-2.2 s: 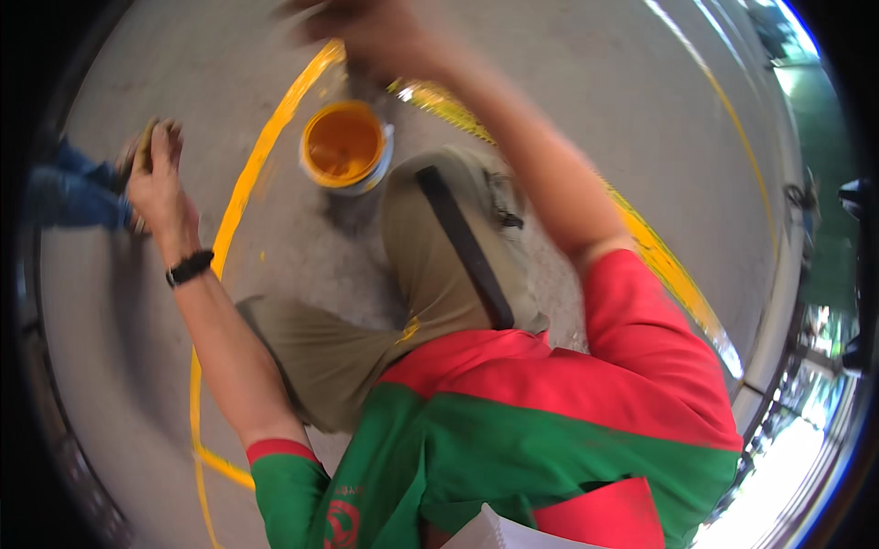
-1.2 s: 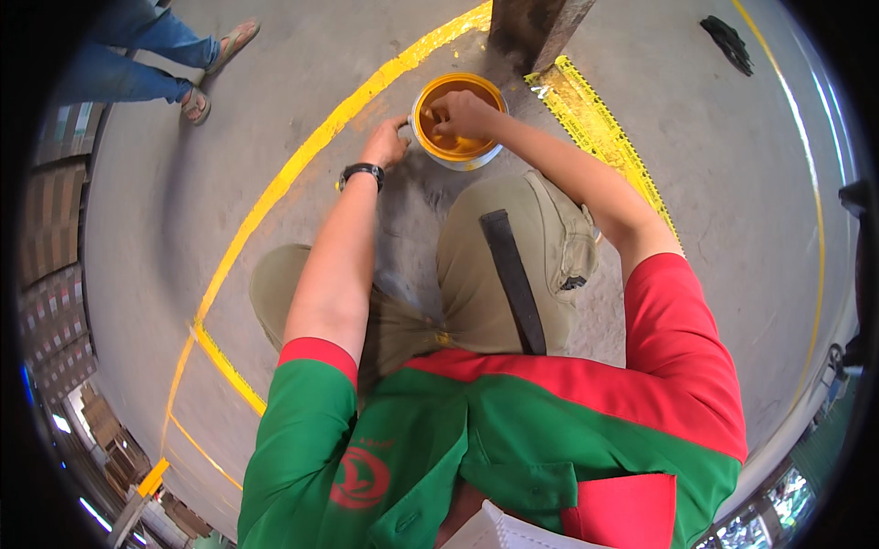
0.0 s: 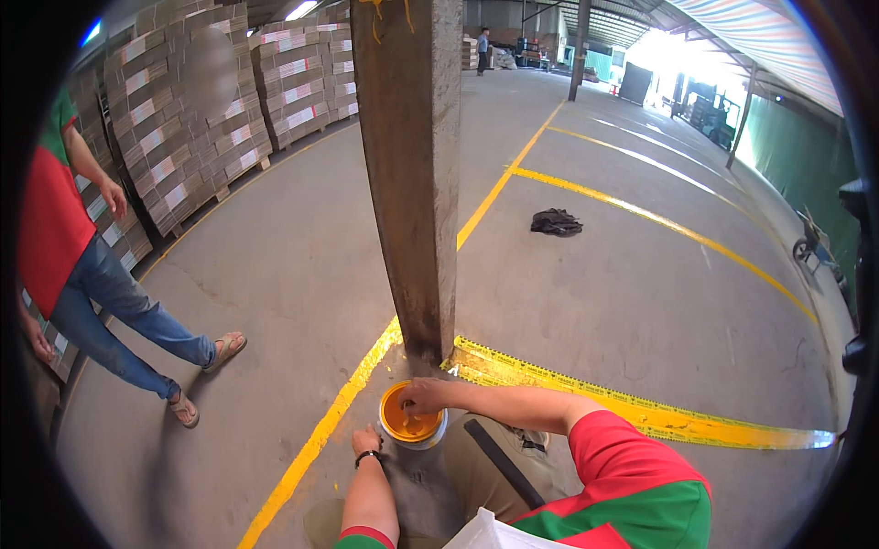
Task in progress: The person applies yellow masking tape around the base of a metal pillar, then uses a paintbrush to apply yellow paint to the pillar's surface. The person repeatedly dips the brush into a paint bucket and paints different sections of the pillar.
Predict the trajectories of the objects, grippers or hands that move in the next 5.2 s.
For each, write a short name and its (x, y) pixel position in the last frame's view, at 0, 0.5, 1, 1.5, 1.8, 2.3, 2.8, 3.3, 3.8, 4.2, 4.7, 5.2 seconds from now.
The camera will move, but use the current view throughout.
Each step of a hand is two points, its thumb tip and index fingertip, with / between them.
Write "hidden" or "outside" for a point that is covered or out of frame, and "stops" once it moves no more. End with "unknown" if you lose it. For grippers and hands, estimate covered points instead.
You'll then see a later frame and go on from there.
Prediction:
blue bucket of yellow paint: (413, 416) (413, 416) (413, 416) (413, 416) (413, 416) (413, 416) (415, 416) (429, 413) (399, 417) (367, 418) (351, 425) (386, 408)
wooden-handled paintbrush: (407, 413) (410, 413) (412, 421) (418, 411) (422, 406) (419, 402) (420, 402) (418, 397) (398, 408) (372, 407) (404, 401) (450, 370)
left hand: (371, 426)/(373, 436) (358, 423)/(366, 433) (365, 429)/(373, 436) (369, 434)/(367, 427) (377, 426)/(380, 421) (385, 440)/(392, 433) (378, 436)/(393, 441) (390, 391)/(404, 386) (362, 361)/(384, 366) (326, 362)/(354, 367) (245, 346)/(300, 349) (250, 301)/(319, 301)
right hand: (406, 415)/(403, 408) (408, 414)/(406, 408) (414, 413)/(412, 407) (420, 409)/(420, 403) (435, 386)/(434, 383) (432, 381)/(432, 379) (421, 390)/(421, 386) (418, 369)/(421, 370) (404, 382)/(404, 369) (374, 381)/(377, 372) (420, 332)/(411, 349) (478, 312)/(454, 311)

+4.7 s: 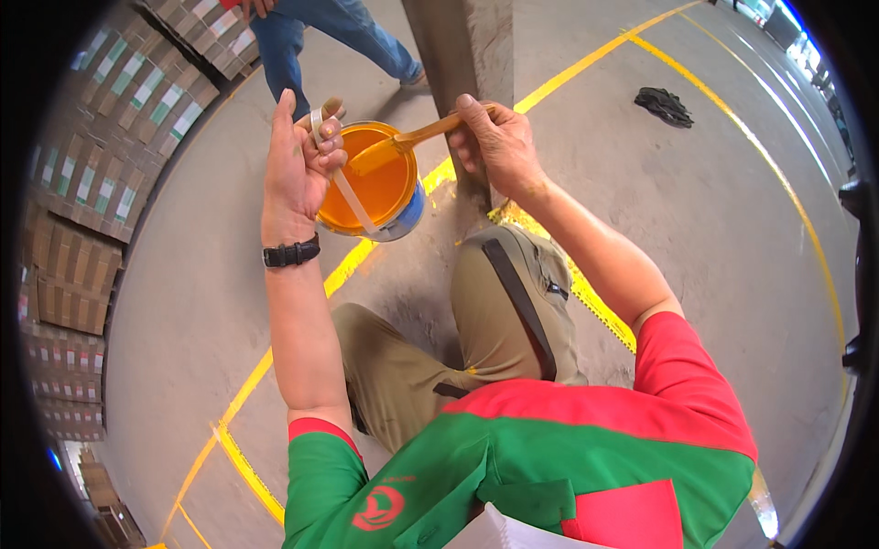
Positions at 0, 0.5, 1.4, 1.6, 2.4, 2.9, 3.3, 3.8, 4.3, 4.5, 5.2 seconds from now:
blue bucket of yellow paint: (372, 181) (401, 143) (382, 195) (378, 219) (396, 259) (400, 265) (402, 271) (400, 275) stops
wooden-handled paintbrush: (416, 136) (455, 102) hidden hidden hidden hidden hidden hidden hidden hidden hidden
left hand: (286, 91)/(340, 103) (288, 30)/(356, 43) (324, 128)/(348, 136) (327, 157)/(344, 165) (350, 217)/(362, 223) (355, 229)/(364, 236) (357, 235)/(365, 242) (357, 242)/(365, 249) stops
right hand: (460, 99)/(453, 121) (521, 85)/(499, 86) unknown

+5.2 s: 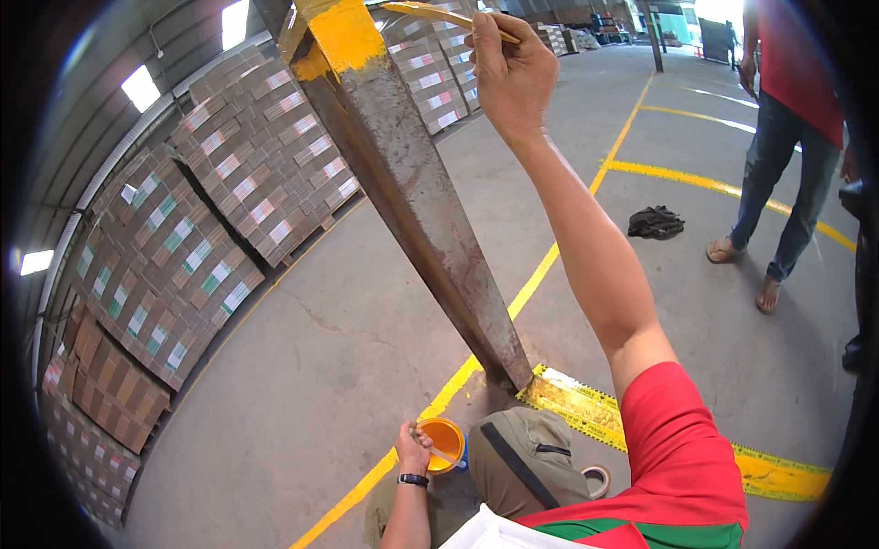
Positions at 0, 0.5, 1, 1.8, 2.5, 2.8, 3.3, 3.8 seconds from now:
blue bucket of yellow paint: (442, 446) (446, 449) (448, 451) (450, 451) (445, 457) (444, 461) (447, 459) (404, 445)
wooden-handled paintbrush: (442, 16) (447, 119) (411, 78) (384, 118) (360, 160) (302, 56) (366, 102) (391, 407)
left hand: (406, 419)/(412, 424) (410, 424)/(418, 430) (409, 425)/(418, 428) (414, 424)/(423, 427) (418, 429)/(426, 432) (420, 431)/(427, 435) (418, 429)/(426, 432) (364, 391)/(383, 401)
right hand: (472, 18)/(471, 20) (487, 126)/(482, 125) (450, 88)/(455, 83) (357, 43)/(387, 31) (385, 187)/(364, 177) (329, 79)/(312, 65) (398, 136)/(384, 120) (401, 391)/(407, 380)

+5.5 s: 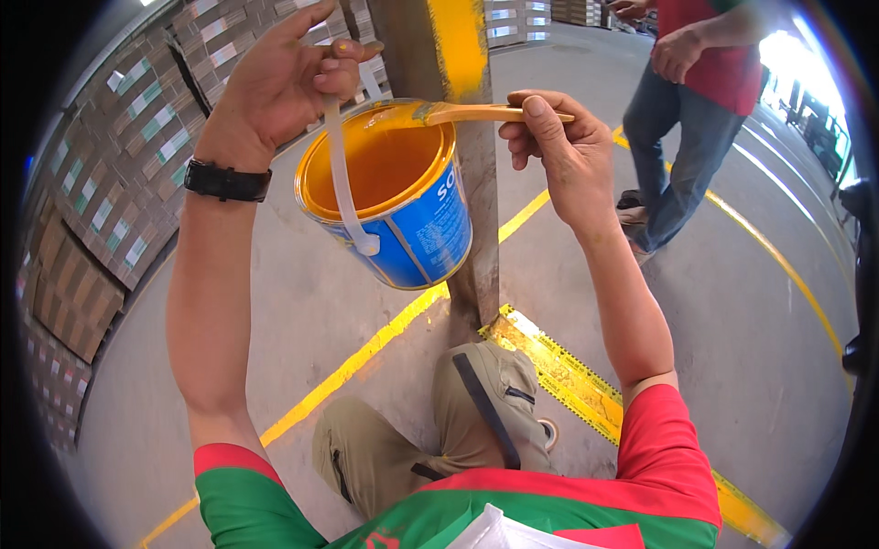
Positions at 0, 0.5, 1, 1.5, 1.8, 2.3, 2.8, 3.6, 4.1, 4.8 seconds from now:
blue bucket of yellow paint: (389, 192) (391, 175) (377, 280) (379, 343) (391, 366) (403, 385) (408, 397) stops
wooden-handled paintbrush: (474, 113) (523, 28) outside (537, 33) outside (536, 58) (539, 27) (528, 50) (517, 37) (484, 128)
left hand: (316, 17)/(347, 48) outside/(360, 33) (311, 160)/(349, 187) (335, 284)/(357, 298) (354, 318)/(370, 330) (379, 348)/(390, 359) (391, 365)/(398, 373) (396, 378)/(402, 375) (395, 377)/(400, 380) (401, 379)/(404, 384)
right hand: (530, 104)/(507, 100) (577, 7)/(566, 23) outside (573, 12)/(577, 19) outside (579, 47)/(582, 52) (577, 30)/(580, 38) (564, 73)/(567, 73) (548, 35)/(555, 37) (494, 142)/(525, 141)

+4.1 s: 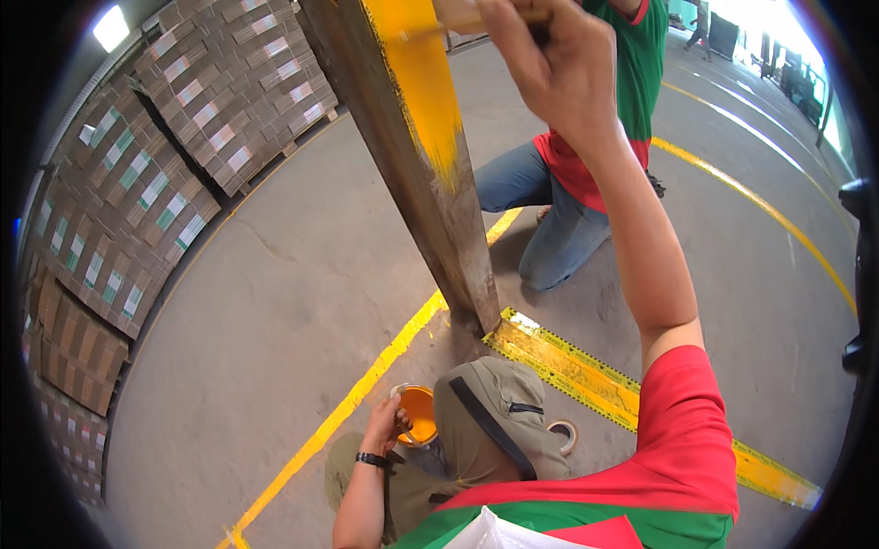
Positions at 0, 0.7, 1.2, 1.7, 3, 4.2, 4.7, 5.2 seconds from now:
blue bucket of yellow paint: (415, 416) (419, 417) (421, 418) (424, 415) (418, 416) (417, 416) (419, 393) (446, 362)
wooden-handled paintbrush: (453, 26) (433, 138) (388, 90) hidden (473, 132) (509, 276) (475, 293) (443, 340)
left hand: (396, 395)/(402, 397) (402, 397)/(407, 400) (420, 390)/(425, 396) (425, 388)/(432, 393) (400, 405)/(404, 406) (397, 403)/(399, 410) (387, 367)/(391, 379) (428, 314)/(428, 327)
right hand: (489, 17)/(500, 18) (447, 153)/(481, 146) (427, 151)/(412, 140) outside (515, 172)/(518, 149) (521, 282)/(511, 268) (498, 282)/(497, 267) (449, 345)/(450, 337)

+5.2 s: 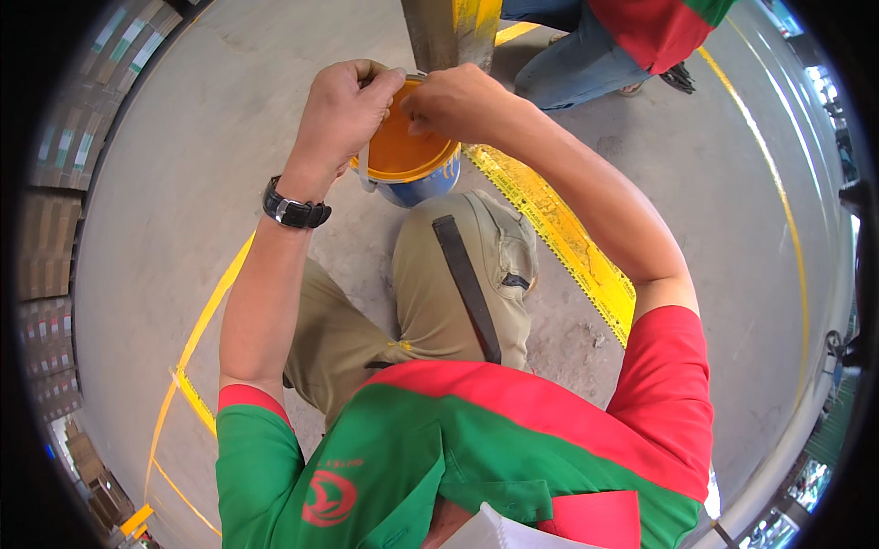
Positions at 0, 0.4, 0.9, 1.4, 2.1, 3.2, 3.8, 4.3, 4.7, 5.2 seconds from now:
blue bucket of yellow paint: (409, 143) (447, 120) (442, 83) (409, 131) (393, 182) (374, 198) (375, 198) (368, 158) (377, 135) (398, 144)
wooden-handled paintbrush: (411, 118) (496, 61) outside (512, 55) (534, 26) outside outside (477, 57) (385, 117) (418, 123)
left hand: (399, 73)/(395, 93) (443, 28)/(436, 51) outside/(420, 14) (377, 61)/(373, 81) (364, 153)/(361, 167) (352, 174)/(351, 188) (351, 173)/(350, 186) (330, 112)/(334, 127) (359, 66)/(359, 82) (387, 72)/(385, 88)
right hand: (418, 126)/(420, 117) (530, 67)/(530, 52) outside (526, 85)/(528, 65) (555, 58)/(557, 36) outside outside (509, 76)/(507, 53) (392, 114)/(390, 108) (428, 120)/(427, 112)

